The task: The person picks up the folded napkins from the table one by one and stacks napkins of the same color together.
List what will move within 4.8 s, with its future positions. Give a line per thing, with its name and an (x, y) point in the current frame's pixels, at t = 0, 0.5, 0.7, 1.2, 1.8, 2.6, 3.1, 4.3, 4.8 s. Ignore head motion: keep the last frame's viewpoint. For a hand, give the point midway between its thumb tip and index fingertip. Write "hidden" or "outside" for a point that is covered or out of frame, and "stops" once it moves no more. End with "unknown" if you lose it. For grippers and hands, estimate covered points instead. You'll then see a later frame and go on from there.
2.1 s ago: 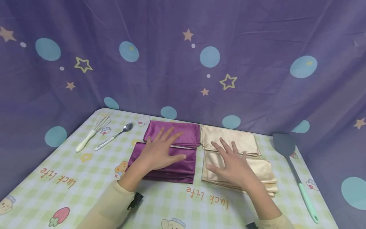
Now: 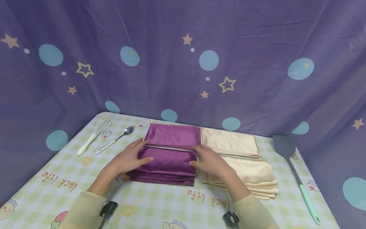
folded purple satin napkin: (164, 165) (164, 165) (164, 165) (163, 168) (163, 169) (167, 163) (169, 159) (171, 149) (171, 145)
left hand: (147, 148) (139, 149) (136, 152) (136, 155) (136, 154) (139, 146) (139, 141) (143, 132) (144, 129)
right hand: (186, 155) (188, 156) (188, 158) (188, 161) (188, 157) (192, 149) (195, 145) (196, 137) (195, 134)

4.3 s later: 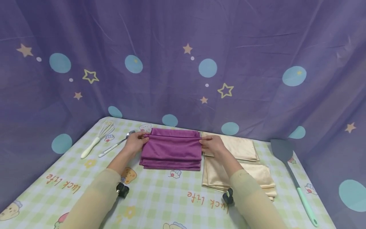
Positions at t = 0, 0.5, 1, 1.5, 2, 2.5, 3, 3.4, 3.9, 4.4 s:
left hand: (144, 135) (145, 133) (147, 131) (147, 131) (147, 130) (147, 128) (142, 126) (143, 125) (156, 129) (169, 136)
right hand: (196, 141) (195, 137) (196, 137) (196, 135) (195, 135) (199, 135) (208, 133) (221, 134) (234, 139) (243, 144)

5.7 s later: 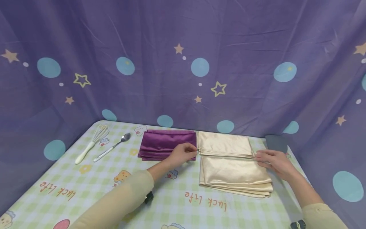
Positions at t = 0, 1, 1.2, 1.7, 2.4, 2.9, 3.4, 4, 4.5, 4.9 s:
folded cream satin napkin: (235, 176) (235, 176) (235, 176) (236, 179) (236, 180) (236, 179) (236, 178) (234, 176) (232, 171) (230, 167)
left hand: (193, 152) (199, 159) (199, 161) (201, 162) (202, 163) (203, 161) (203, 159) (201, 156) (200, 151) (199, 147)
right hand: (255, 152) (256, 161) (255, 165) (255, 165) (255, 166) (256, 165) (256, 163) (256, 162) (254, 157) (253, 155)

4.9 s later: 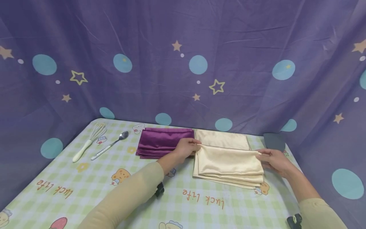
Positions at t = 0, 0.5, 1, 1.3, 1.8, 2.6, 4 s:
folded cream satin napkin: (228, 165) (226, 161) (226, 157) (225, 154) (225, 151) (225, 148) (225, 148)
left hand: (197, 146) (196, 142) (196, 139) (195, 137) (195, 135) (196, 133) (183, 129)
right hand: (251, 153) (250, 149) (249, 144) (247, 142) (246, 139) (244, 136) (251, 130)

